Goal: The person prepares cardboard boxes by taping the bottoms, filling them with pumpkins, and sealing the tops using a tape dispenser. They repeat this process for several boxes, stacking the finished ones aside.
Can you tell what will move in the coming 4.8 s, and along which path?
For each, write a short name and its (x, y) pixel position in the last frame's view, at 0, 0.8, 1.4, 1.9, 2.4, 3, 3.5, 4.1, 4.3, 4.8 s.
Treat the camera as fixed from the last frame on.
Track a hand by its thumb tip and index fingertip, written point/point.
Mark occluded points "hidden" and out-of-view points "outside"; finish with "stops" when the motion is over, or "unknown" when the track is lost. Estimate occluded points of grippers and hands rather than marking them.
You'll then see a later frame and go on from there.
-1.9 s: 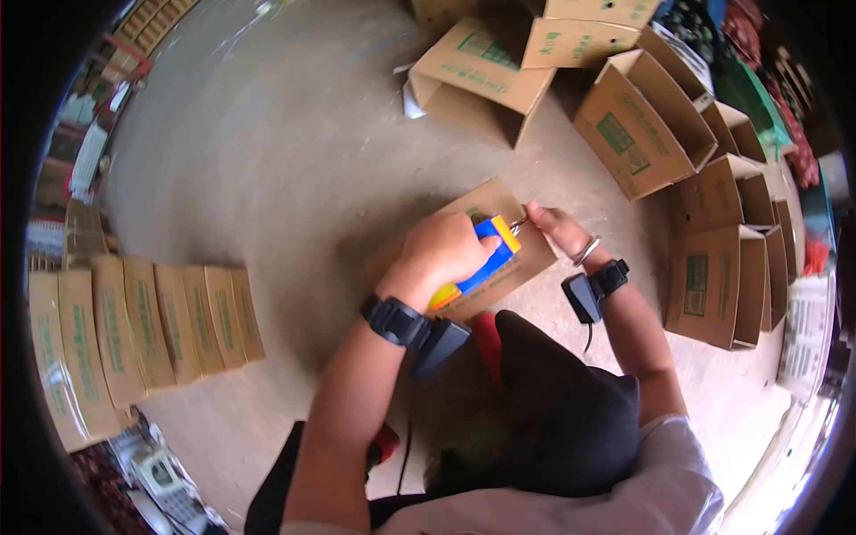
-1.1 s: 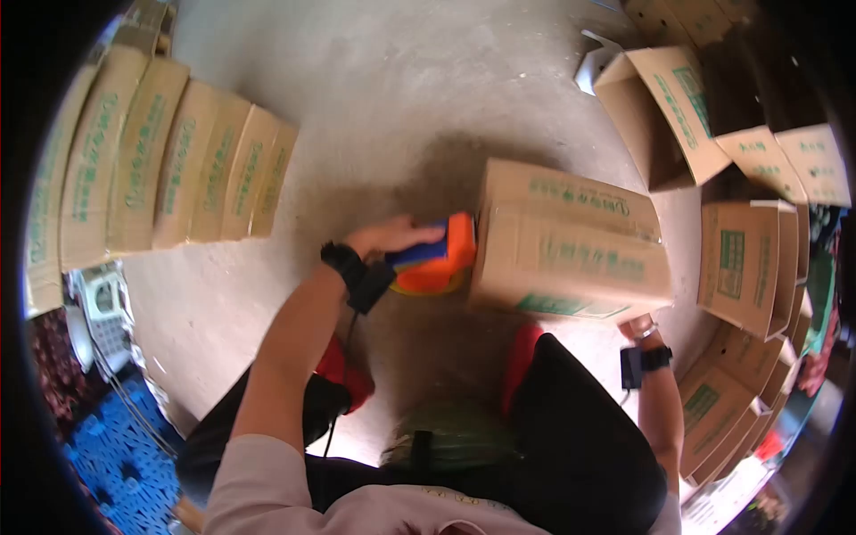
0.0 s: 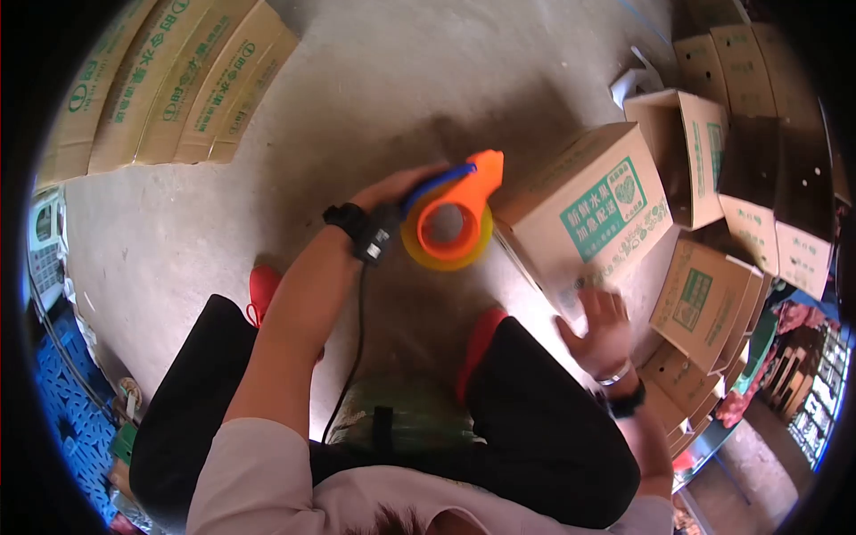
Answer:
blue and orange tape dispenser: (451, 217) (474, 324) (589, 298) (489, 260) (732, 312) (683, 344) (479, 234) (497, 229) (492, 236) (459, 333)
cardboard box with green print: (588, 221) (609, 242) (625, 252) (625, 252) (646, 289) (644, 277) (567, 234) (629, 306) (610, 311) (634, 263)
left hand: (443, 165)/(458, 185) (499, 301)/(482, 292) (599, 290)/(563, 266) (499, 236)/(464, 221) (768, 303)/(746, 269) (714, 341)/(689, 307) (475, 230)/(460, 220) (494, 172)/(503, 203) (481, 185)/(493, 216) (457, 297)/(465, 312)
right hand: (559, 319)/(577, 289) (526, 305)/(534, 279) (623, 281)/(616, 277) (634, 286)/(631, 276) (654, 303)/(670, 294) (667, 295)/(652, 289) (616, 267)/(596, 247) (694, 309)/(711, 285) (602, 330)/(581, 271) (697, 260)/(681, 300)

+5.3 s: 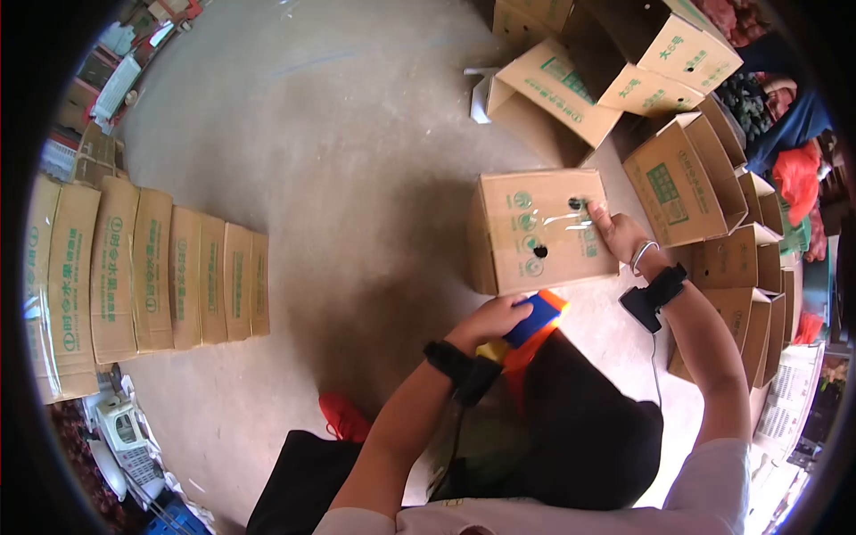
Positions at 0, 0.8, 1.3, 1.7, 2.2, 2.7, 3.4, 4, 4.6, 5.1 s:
blue and orange tape dispenser: (532, 325) (264, 270) (356, 156) (353, 185) (342, 327) (402, 290) (583, 290) (600, 285) (616, 303) (635, 301)
cardboard box with green print: (542, 231) (375, 250) (284, 282) stops
cardboard box with green print: (683, 181) (683, 181) (683, 181) (683, 181) (672, 207) (592, 305) (577, 285) (580, 299) (594, 290) (594, 290)
left hand: (529, 308)/(528, 298) (293, 289)/(302, 276) (378, 206)/(368, 187) (339, 225)/(343, 210) (333, 353)/(335, 346) (382, 323)/(396, 301) (572, 278)/(557, 271) (596, 265)/(576, 271) (623, 291)/(598, 291) (648, 289)/(621, 279)
right hand: (587, 206)/(611, 232) (448, 310)/(431, 235) (467, 319)/(459, 308) (583, 255)/(588, 236) (676, 214)/(685, 220) (620, 367)/(624, 360) (602, 287)/(601, 264) (596, 289)/(603, 256) (627, 297)/(615, 301) (640, 296)/(630, 296)

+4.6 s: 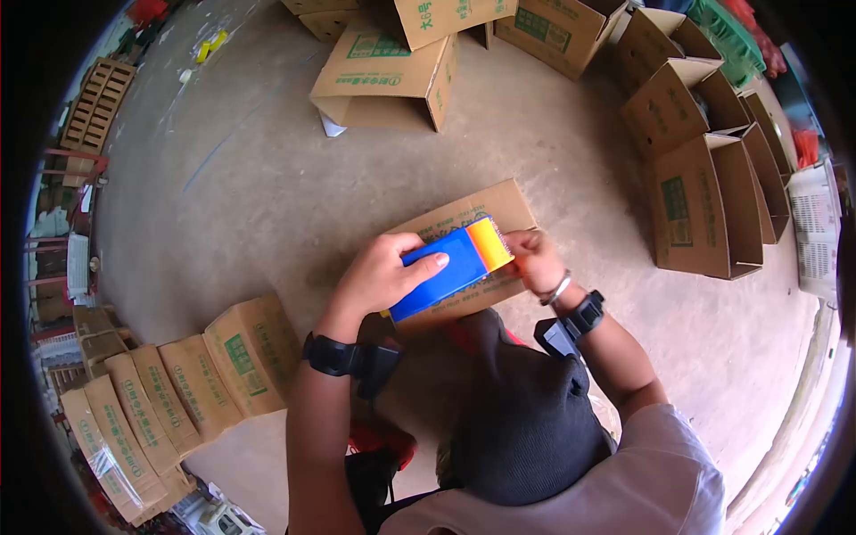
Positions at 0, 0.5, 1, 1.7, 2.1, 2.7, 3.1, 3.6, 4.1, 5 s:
blue and orange tape dispenser: (449, 269) (492, 248) (347, 304) (398, 279) (387, 294) (417, 273) (455, 314) (413, 319) (433, 267) (414, 251)
cardboard box with green print: (461, 254) (461, 254) (464, 257) (502, 244) (450, 241) (486, 213) (491, 203) (509, 229) (509, 229) (508, 214)
left hand: (442, 256)/(426, 266) (498, 228)/(466, 232) (342, 301)/(336, 299) (383, 241)/(392, 263) (363, 265)/(381, 275) (393, 249)/(413, 251) (442, 283)/(458, 284) (415, 302)/(413, 304) (434, 255)/(413, 260) (389, 213)/(409, 230)
right hand: (500, 240)/(492, 249) (549, 216)/(545, 220) (537, 224)/(517, 233) (588, 277)/(602, 271) (445, 284)/(436, 286) (456, 280)/(439, 252) (429, 238)/(417, 213) (481, 280)/(481, 290) (555, 214)/(557, 216) (591, 207)/(592, 169)

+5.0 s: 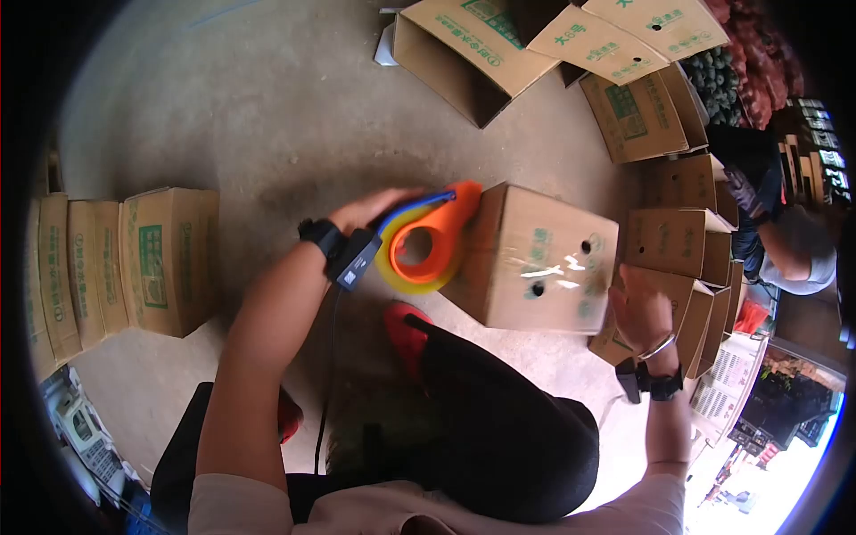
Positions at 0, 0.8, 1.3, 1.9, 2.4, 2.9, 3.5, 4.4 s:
blue and orange tape dispenser: (425, 241) (448, 315) (380, 288) (286, 223) (231, 259) (122, 399) (71, 421) (169, 280)
cardboard box with green print: (538, 261) (535, 226) (540, 217) (426, 254) (364, 285) (108, 283) (113, 261) (113, 261)
left hand: (423, 187)/(430, 216) (453, 275)/(460, 286) (392, 254)/(394, 240) (285, 200)/(299, 216) (260, 267)/(269, 267) (127, 377)/(123, 369) (97, 414)/(81, 405) (177, 341)/(181, 308)
right hand: (607, 296)/(624, 267) (602, 235)/(585, 272) (597, 217)/(609, 186) (394, 267)/(420, 202) (513, 247)/(481, 237) (135, 257)/(145, 188) (358, 253)/(362, 225) (686, 310)/(699, 309)

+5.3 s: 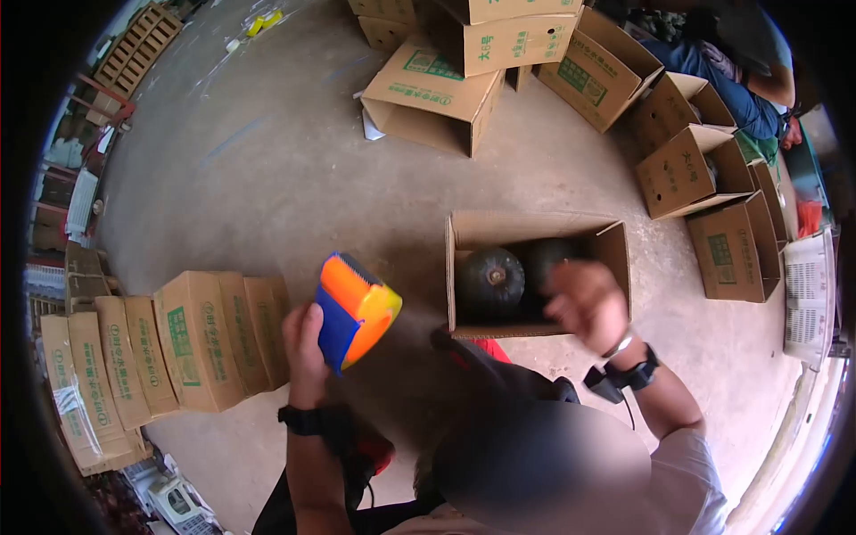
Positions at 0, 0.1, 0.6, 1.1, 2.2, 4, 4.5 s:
blue and orange tape dispenser: (353, 312) (387, 280) (519, 312) (520, 320) (495, 251) (404, 287) (389, 312)
cardboard box with green print: (535, 276) (535, 276) (541, 269) (537, 281) (507, 256) (506, 269) (476, 244)
left hand: (315, 308)/(330, 302) (356, 274)/(362, 267) (514, 297)/(502, 282) (512, 313)/(502, 297) (496, 225)/(479, 238) (397, 249)/(405, 266) (369, 282)/(385, 290)
right hand: (561, 300)/(555, 287) (625, 251)/(642, 230) (532, 276)/(523, 253) (568, 273)/(589, 245) (536, 228)/(523, 232) (574, 271)/(578, 271) (437, 240)/(431, 232)

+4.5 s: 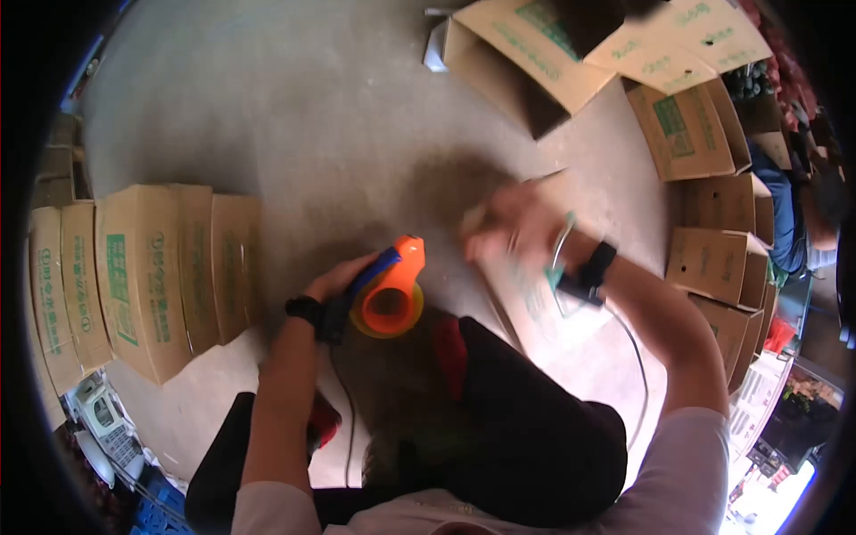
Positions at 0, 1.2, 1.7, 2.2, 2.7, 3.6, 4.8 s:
blue and orange tape dispenser: (388, 290) (472, 336) (526, 365) (556, 338) (506, 277) (509, 268) (497, 282)
cardboard box with green print: (528, 261) (601, 286) (581, 314) (581, 314) (550, 307) (548, 310) (615, 296)
left hand: (375, 247)/(389, 260) (494, 317)/(489, 312) (530, 365)/(515, 339) (569, 341)/(541, 304) (517, 283)/(503, 256) (519, 271)/(502, 249) (493, 239)/(505, 256)
right hand: (493, 244)/(485, 226) (520, 293)/(528, 283) (588, 354)/(545, 353) (609, 363)/(597, 350) (571, 361)/(561, 349) (570, 346)/(561, 338) (638, 308)/(630, 254)

